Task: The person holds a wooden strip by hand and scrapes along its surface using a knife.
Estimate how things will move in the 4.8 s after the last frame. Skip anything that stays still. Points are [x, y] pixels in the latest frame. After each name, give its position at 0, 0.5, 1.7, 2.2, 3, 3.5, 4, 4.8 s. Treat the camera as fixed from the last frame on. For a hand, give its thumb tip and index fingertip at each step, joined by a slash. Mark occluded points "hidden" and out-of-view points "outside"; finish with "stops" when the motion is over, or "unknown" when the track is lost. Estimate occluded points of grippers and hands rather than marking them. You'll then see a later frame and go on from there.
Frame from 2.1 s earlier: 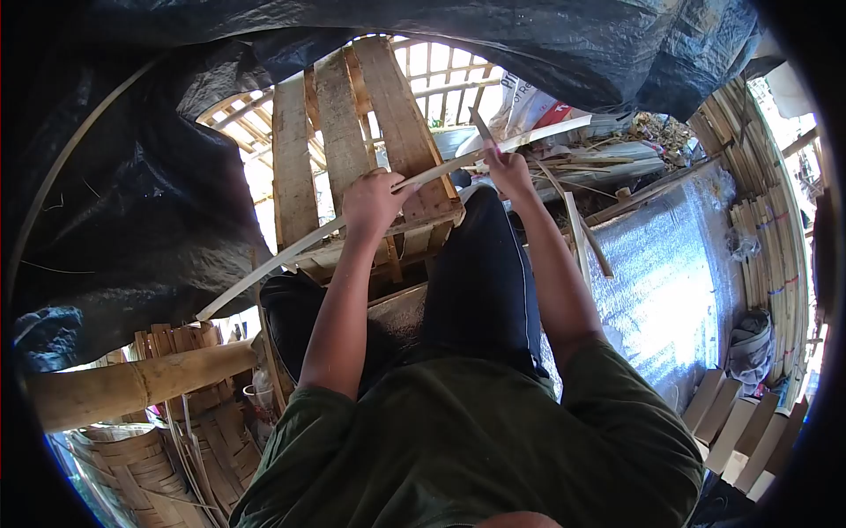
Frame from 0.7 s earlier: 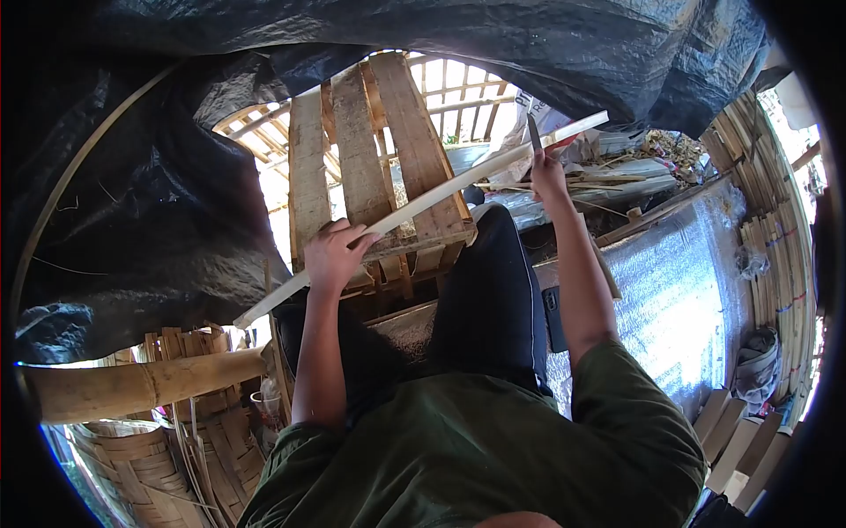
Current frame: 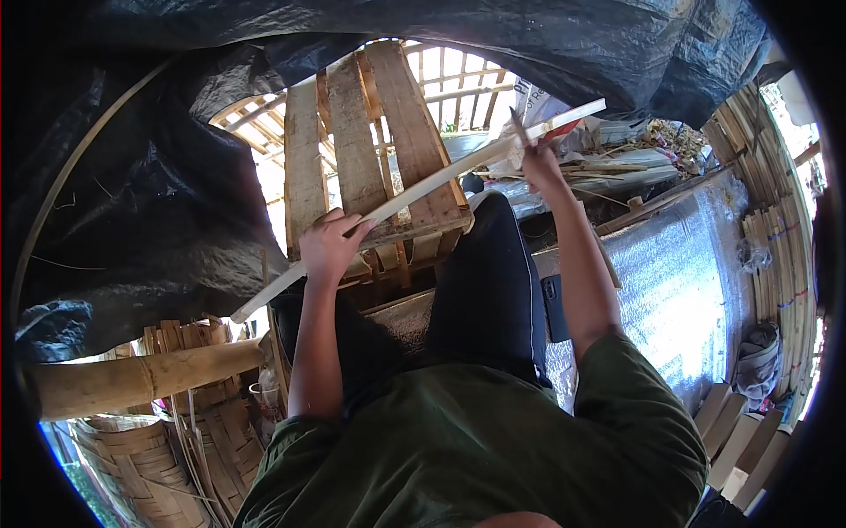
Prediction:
knife with pink handle: [522, 135] [497, 139] [500, 141] [498, 143] [488, 152] [469, 154] [462, 158] [496, 138]
right hand: [523, 143]/[519, 160] [504, 150]/[507, 171] [508, 149]/[506, 173] [506, 151]/[507, 163] [490, 153]/[495, 177] [474, 157]/[481, 177] [473, 169]/[481, 188] [499, 142]/[503, 169]

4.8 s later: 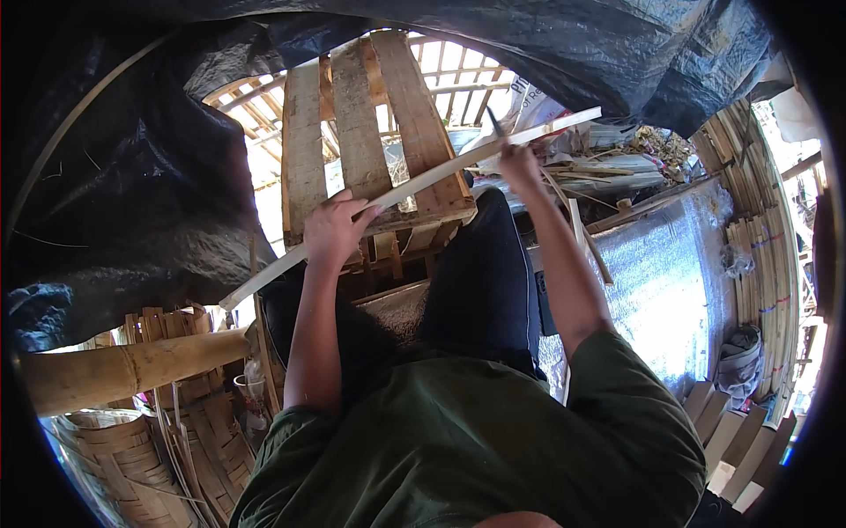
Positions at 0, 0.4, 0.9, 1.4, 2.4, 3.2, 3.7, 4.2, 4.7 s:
knife with pink handle: [500, 132] [508, 130] [481, 137] [485, 140] [475, 146] [492, 136] [487, 143] [475, 143] [496, 131]
right hand: [504, 136]/[504, 163] [501, 141]/[497, 165] [496, 141]/[500, 159] [489, 145]/[493, 163] [473, 145]/[485, 169] [499, 141]/[498, 163] [490, 150]/[489, 173] [490, 144]/[495, 166] [490, 141]/[497, 162]

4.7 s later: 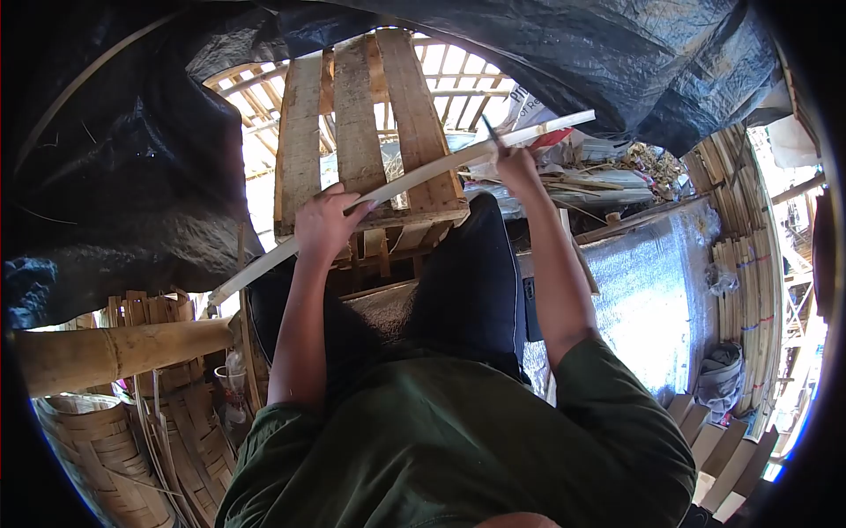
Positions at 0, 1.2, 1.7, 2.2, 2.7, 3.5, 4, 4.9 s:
long pale wooden strip: [399, 185] [406, 179] [416, 173] [414, 176] [416, 174] [401, 191] [406, 188] [423, 195]
knife with pink handle: [494, 137] [504, 237] [540, 209] [540, 174] [520, 131] [487, 148] [498, 199] [509, 148]
left hand: [373, 205]/[355, 200] [371, 203]/[354, 199] [373, 202]/[355, 196] [372, 203]/[354, 199] [371, 207]/[355, 202] [375, 208]/[361, 203] [375, 209]/[357, 202] [404, 206]/[394, 201]
right hand: [488, 146]/[492, 168] [520, 229]/[522, 237] [527, 214]/[531, 222] [541, 186]/[537, 200] [525, 154]/[521, 163] [480, 154]/[491, 168] [504, 193]/[491, 210] [486, 159]/[490, 170]

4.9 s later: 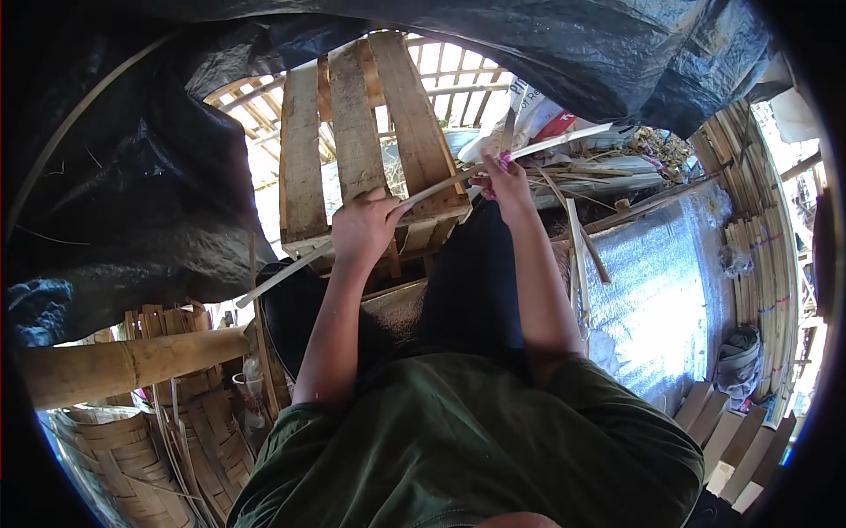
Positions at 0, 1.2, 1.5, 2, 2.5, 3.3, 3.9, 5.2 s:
long pale wooden strip: [423, 194] [433, 167] [435, 168] [441, 162] [436, 166] [431, 170] [434, 172] [436, 165]
knife with pink handle: [506, 141] [488, 134] [473, 138] [468, 138] [472, 138] [472, 143] [491, 137] [468, 137]
left hand: [405, 206]/[394, 203] [369, 205]/[344, 220] [369, 207]/[347, 221] [364, 201]/[352, 199] [370, 203]/[355, 198] [370, 204]/[355, 202] [373, 210]/[358, 210] [370, 204]/[355, 203]
right hand: [484, 154]/[489, 165] [495, 142]/[495, 166] [491, 141]/[494, 166] [490, 138]/[494, 158] [481, 136]/[487, 158] [483, 148]/[486, 171] [487, 146]/[492, 164] [479, 147]/[491, 167]

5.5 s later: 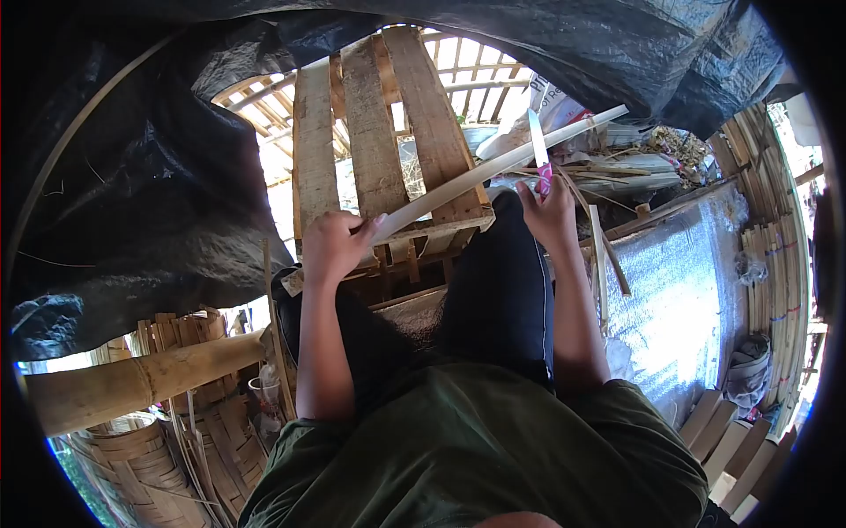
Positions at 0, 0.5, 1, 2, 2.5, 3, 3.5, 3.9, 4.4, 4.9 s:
long pale wooden strip: [456, 186] [454, 218] [421, 232] [407, 231] [406, 233] [405, 235] [391, 258] [351, 302] [642, 287] [646, 301]
knife with pink handle: [541, 152] [499, 187] [479, 185] [351, 266] [342, 273] [442, 210] [439, 193] [399, 183] [654, 219] [723, 354]
left hand: [380, 221]/[359, 232] [357, 283]/[337, 287] [350, 290]/[336, 292] [338, 287]/[318, 295] [339, 288]/[320, 295] [338, 293]/[318, 301] [303, 374]/[301, 365] [321, 457]/[294, 388] [518, 399]/[555, 312] [599, 293]/[619, 248]
right hand: [522, 181]/[538, 189] [518, 196]/[520, 187] [505, 182]/[503, 179] [390, 281]/[390, 272] [375, 283]/[387, 283] [448, 234]/[455, 226] [378, 239]/[403, 238] [357, 242]/[380, 240] [655, 300]/[643, 272] [707, 392]/[706, 368]

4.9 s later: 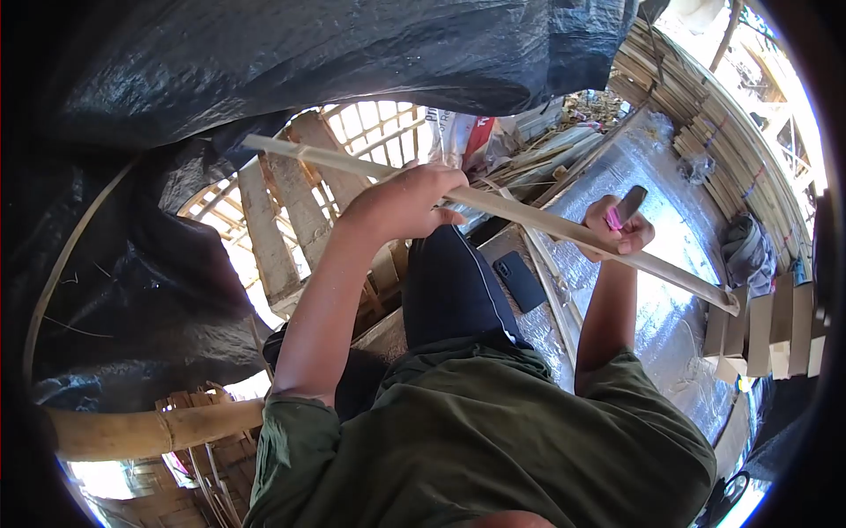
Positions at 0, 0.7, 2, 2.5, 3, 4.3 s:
long pale wooden strip: [502, 207] [370, 196] [370, 233] [369, 250] [331, 270] [310, 298]
knife with pink handle: [624, 211] [519, 184] [462, 169] [423, 172] [404, 176] [361, 182]
left hand: [459, 222]/[461, 185] [354, 214]/[349, 195] [359, 242]/[366, 232] [347, 284]/[342, 274] [319, 282]/[312, 282] [330, 264]/[330, 258]
right hand: [630, 250]/[619, 235] [517, 185]/[517, 197] [449, 187]/[456, 184] [422, 186]/[425, 177] [396, 193]/[400, 184] [368, 194]/[375, 185]

